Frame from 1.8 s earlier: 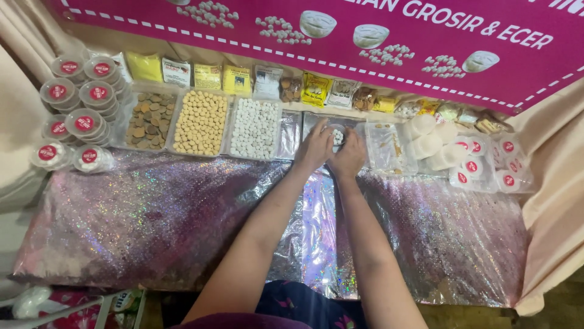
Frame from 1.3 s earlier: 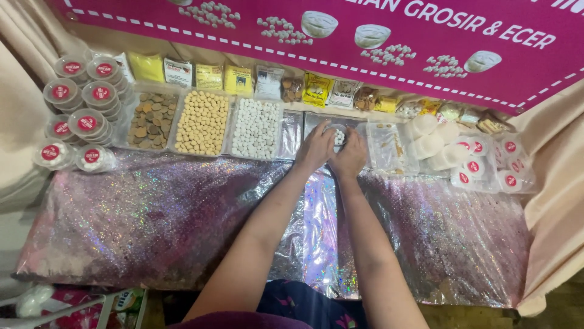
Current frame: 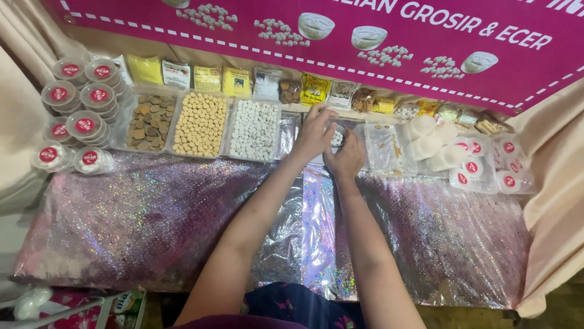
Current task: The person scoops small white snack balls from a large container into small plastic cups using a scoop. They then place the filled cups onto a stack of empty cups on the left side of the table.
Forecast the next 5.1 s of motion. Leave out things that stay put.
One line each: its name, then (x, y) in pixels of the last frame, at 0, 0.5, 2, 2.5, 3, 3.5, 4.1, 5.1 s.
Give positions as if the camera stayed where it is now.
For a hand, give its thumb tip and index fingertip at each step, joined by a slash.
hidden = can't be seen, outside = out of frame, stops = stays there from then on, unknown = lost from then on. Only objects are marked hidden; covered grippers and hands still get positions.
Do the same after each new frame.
left hand: (335, 126)/(339, 117) (244, 139)/(237, 133) (327, 127)/(331, 118) (332, 136)/(332, 128) (331, 137)/(327, 137) (330, 136)/(328, 134) (330, 137)/(328, 134) (332, 141)/(329, 126)

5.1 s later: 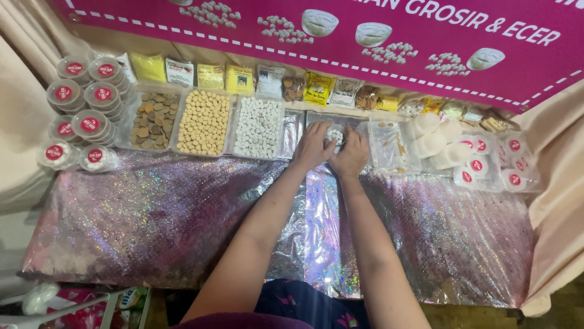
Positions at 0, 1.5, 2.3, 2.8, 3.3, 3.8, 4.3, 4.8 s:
handful of small white snack balls: hidden hidden hidden (255, 109) (317, 130) (334, 136) hidden hidden
left hand: (336, 140)/(333, 124) (255, 138)/(256, 133) (264, 126)/(266, 116) (260, 124)/(264, 122) (319, 136)/(318, 130) (343, 136)/(339, 135) (335, 132)/(335, 134) (336, 130)/(335, 133)

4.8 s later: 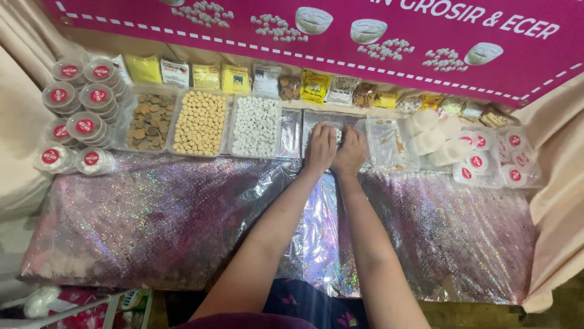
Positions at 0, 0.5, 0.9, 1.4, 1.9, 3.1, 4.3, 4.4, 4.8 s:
left hand: (333, 129)/(333, 131) (335, 128)/(335, 133) (336, 128)/(334, 133) (333, 128)/(330, 134) (334, 130)/(331, 135) (267, 122)/(270, 111) (264, 133)/(266, 130) (264, 131)/(266, 128) (255, 134)/(256, 126)

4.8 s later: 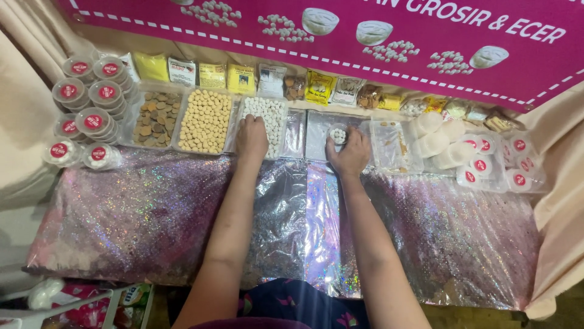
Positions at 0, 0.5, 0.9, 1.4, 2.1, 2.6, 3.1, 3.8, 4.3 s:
left hand: (259, 134)/(260, 126) (256, 129)/(256, 123) (329, 126)/(327, 125) (340, 137)/(337, 135) (335, 138)/(335, 133) (336, 139)/(336, 132) (336, 133)/(336, 135) (336, 132)/(336, 133) (340, 131)/(337, 126)

